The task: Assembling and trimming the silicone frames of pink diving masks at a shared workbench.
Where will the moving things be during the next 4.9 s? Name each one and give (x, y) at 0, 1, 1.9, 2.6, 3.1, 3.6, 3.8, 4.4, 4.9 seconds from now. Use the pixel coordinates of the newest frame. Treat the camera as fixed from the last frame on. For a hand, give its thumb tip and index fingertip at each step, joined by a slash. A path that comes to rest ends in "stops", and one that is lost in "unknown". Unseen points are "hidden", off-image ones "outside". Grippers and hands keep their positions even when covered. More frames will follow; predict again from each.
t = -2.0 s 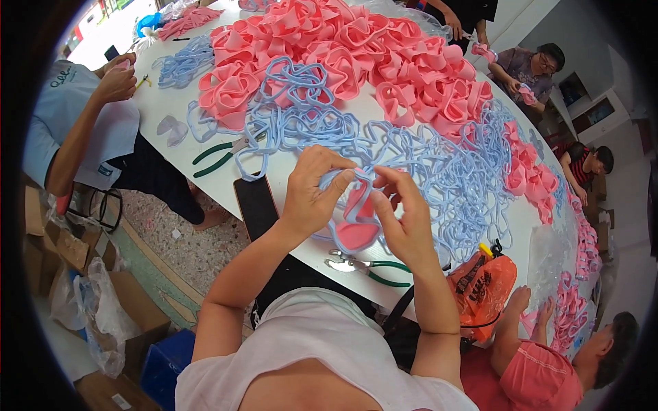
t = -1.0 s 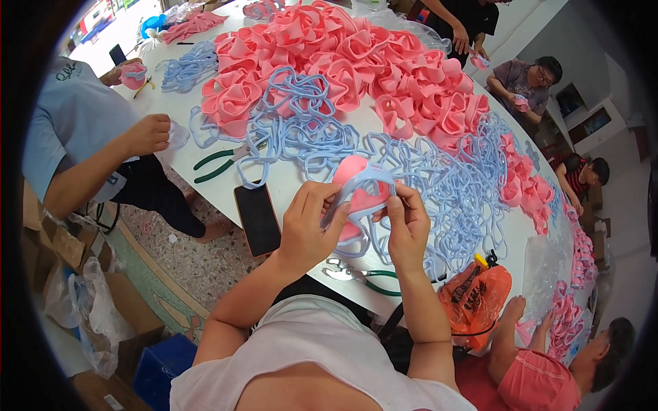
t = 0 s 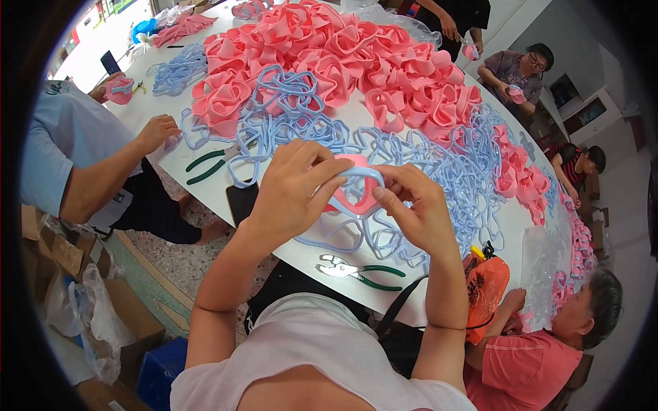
pink diving mask with blue frame: (352, 187) (332, 148) (350, 189) (360, 213) (356, 186) (356, 200) (358, 201) (348, 190) (360, 198)
left hand: (339, 184)/(345, 165) (337, 184)/(338, 183) (333, 187)/(338, 163) (357, 188)/(359, 176) (347, 195)/(341, 175) (351, 217)/(355, 195) (353, 223)/(357, 202) (354, 223)/(362, 207) (352, 209)/(357, 191)
right hand: (376, 193)/(376, 168) (377, 182)/(384, 165) (380, 199)/(395, 168) (365, 188)/(364, 177) (377, 189)/(381, 164) (373, 212)/(373, 195) (370, 221)/(370, 202) (378, 219)/(375, 199) (381, 226)/(381, 198)

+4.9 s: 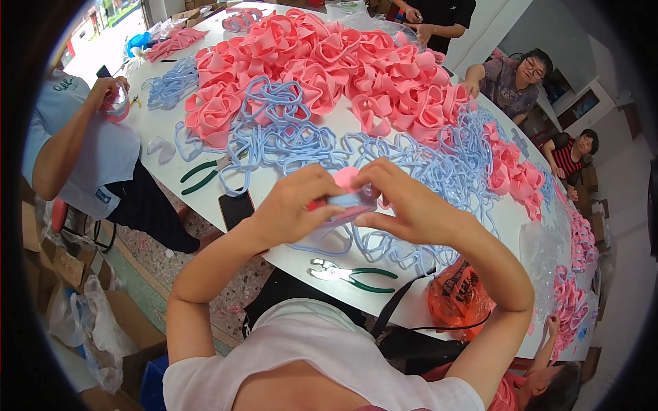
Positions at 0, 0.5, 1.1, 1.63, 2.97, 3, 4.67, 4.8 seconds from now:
pink diving mask with blue frame: (343, 200) (305, 196) (276, 200) (299, 209) (269, 204) (268, 204) (290, 192) (293, 192)
green-handled metal pliers: (347, 273) (349, 273) (369, 281) (390, 183) (340, 298) (339, 299) (366, 186) (367, 183)
left hand: (337, 212)/(340, 194) (299, 186)/(299, 171) (275, 203)/(276, 184) (295, 222)/(298, 202) (264, 206)/(265, 189) (261, 205)/(262, 189) (299, 220)/(302, 200) (300, 221)/(304, 202)
right hand: (365, 227)/(363, 199) (368, 297)/(368, 274) (389, 274)/(387, 268) (404, 233)/(374, 198) (360, 333)/(319, 302) (358, 334)/(317, 304) (399, 171)/(398, 153) (396, 159)/(394, 145)

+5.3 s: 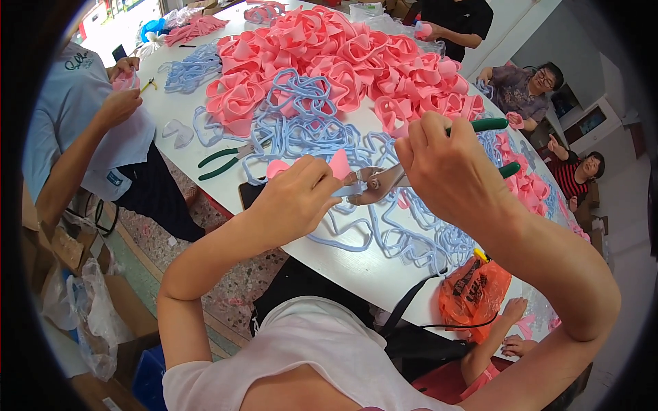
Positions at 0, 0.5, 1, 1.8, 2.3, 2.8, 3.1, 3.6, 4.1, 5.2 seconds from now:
pink diving mask with blue frame: (327, 175) (333, 187) (334, 184) (331, 169) (338, 181) (341, 200) (346, 192) (347, 178) (355, 183) (359, 189)
green-handled metal pliers: (396, 177) (405, 166) (399, 167) (400, 175) (418, 154) (414, 168) (414, 174) (434, 175) (420, 175) (423, 176)
left hand: (334, 203)/(341, 183) (335, 191)/(333, 174) (334, 187)/(332, 172) (319, 150)/(315, 138) (339, 163)/(330, 151) (353, 186)/(345, 174) (355, 189)/(348, 176) (314, 177)/(314, 155) (343, 186)/(347, 167) (345, 188)/(351, 171)
right hand: (429, 158)/(435, 150) (440, 143)/(440, 128) (433, 153)/(438, 147) (428, 201)/(428, 178) (452, 157)/(449, 137) (444, 153)/(448, 145) (445, 162)/(451, 161) (468, 177)/(465, 169) (457, 173)/(451, 155) (452, 166)/(448, 148)

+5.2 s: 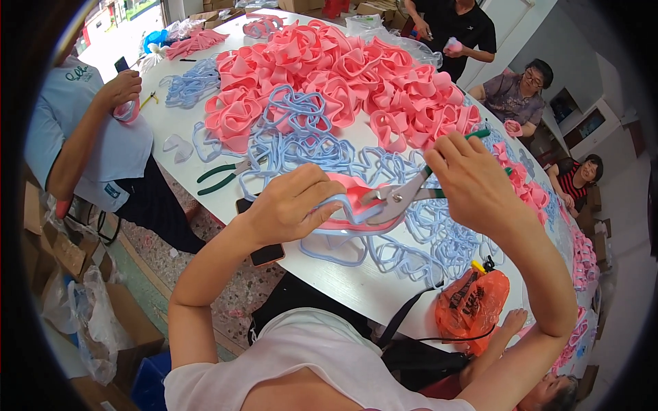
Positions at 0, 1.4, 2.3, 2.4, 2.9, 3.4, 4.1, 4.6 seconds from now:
pink diving mask with blue frame: (347, 206) (361, 201) (360, 205) (367, 212) (373, 228) (353, 199) (350, 202) (319, 175)
green-handled metal pliers: (413, 191) (413, 200) (421, 191) (416, 190) (414, 199) (435, 193) (417, 205) (404, 253)
left hand: (335, 205)/(339, 188) (333, 205)/(335, 189) (332, 198)/(324, 178) (341, 204)/(335, 183) (353, 220)/(348, 196) (324, 190)/(320, 169) (314, 185)/(308, 166) (277, 159)/(278, 154)
right hand: (443, 180)/(438, 163) (438, 187)/(442, 181) (453, 196)/(448, 179) (452, 189)/(448, 171) (447, 182)/(452, 178) (472, 186)/(465, 167) (453, 203)/(449, 190) (419, 271)/(421, 258)

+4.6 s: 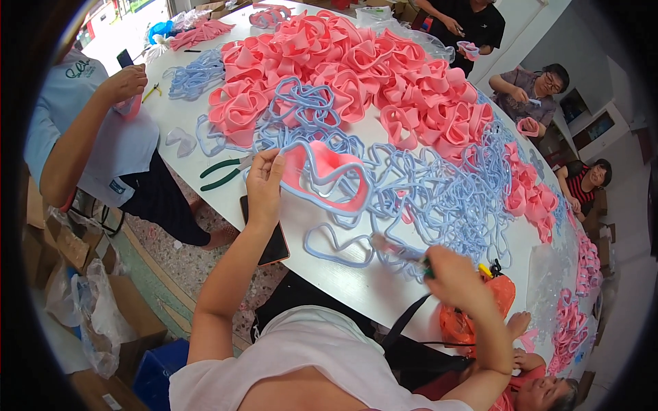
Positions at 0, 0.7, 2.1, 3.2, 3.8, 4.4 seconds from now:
pink diving mask with blue frame: (324, 180) (352, 230) (520, 219) (530, 321) stops
green-handled metal pliers: (411, 257) (365, 288) stops
light blue mask frame: hidden hidden hidden (397, 212) (350, 186) (347, 188)
pink silicone mask skirt: (400, 126) (400, 126) (400, 126) (400, 126) (400, 126) (417, 148)
left hand: (280, 157)/(282, 152) (327, 190)/(329, 181) (335, 176)/(356, 193) (406, 235)/(440, 241) (322, 188)/(336, 196) (309, 188)/(331, 197)
right hand: (426, 275)/(429, 262) (403, 219)/(393, 210) (521, 213)/(525, 206) (416, 194)/(422, 195) (410, 155)/(405, 164) (424, 134)/(434, 131)

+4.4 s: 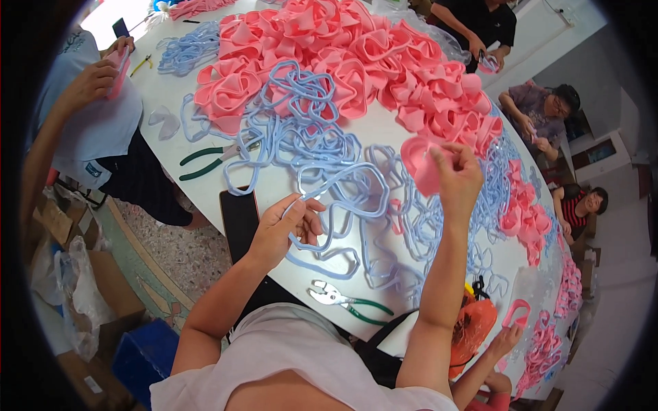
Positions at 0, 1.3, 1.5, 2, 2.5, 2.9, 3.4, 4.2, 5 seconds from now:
light blue mask frame: (339, 200) (362, 225) (363, 228) (371, 225) (370, 230) (371, 236) (377, 238) (383, 247) (388, 243)
pink silicone mask skirt: (424, 164) (360, 227) (361, 230) (368, 229) (367, 229) (366, 236) (371, 239) (379, 247) (376, 258)
left hand: (296, 196)/(320, 207) (338, 207)/(336, 200) (336, 215)/(337, 207) (347, 202)/(345, 191) (348, 210)/(350, 197) (340, 217)/(356, 208) (336, 226)/(361, 225) (341, 226)/(366, 222) (347, 241)/(360, 233)
right hand: (433, 148)/(444, 146) (386, 222)/(391, 219) (392, 218)/(390, 215) (397, 222)/(402, 210) (398, 226)/(398, 220) (403, 230)/(410, 223) (414, 234)/(410, 217) (411, 283)/(410, 255) (419, 275)/(441, 225)

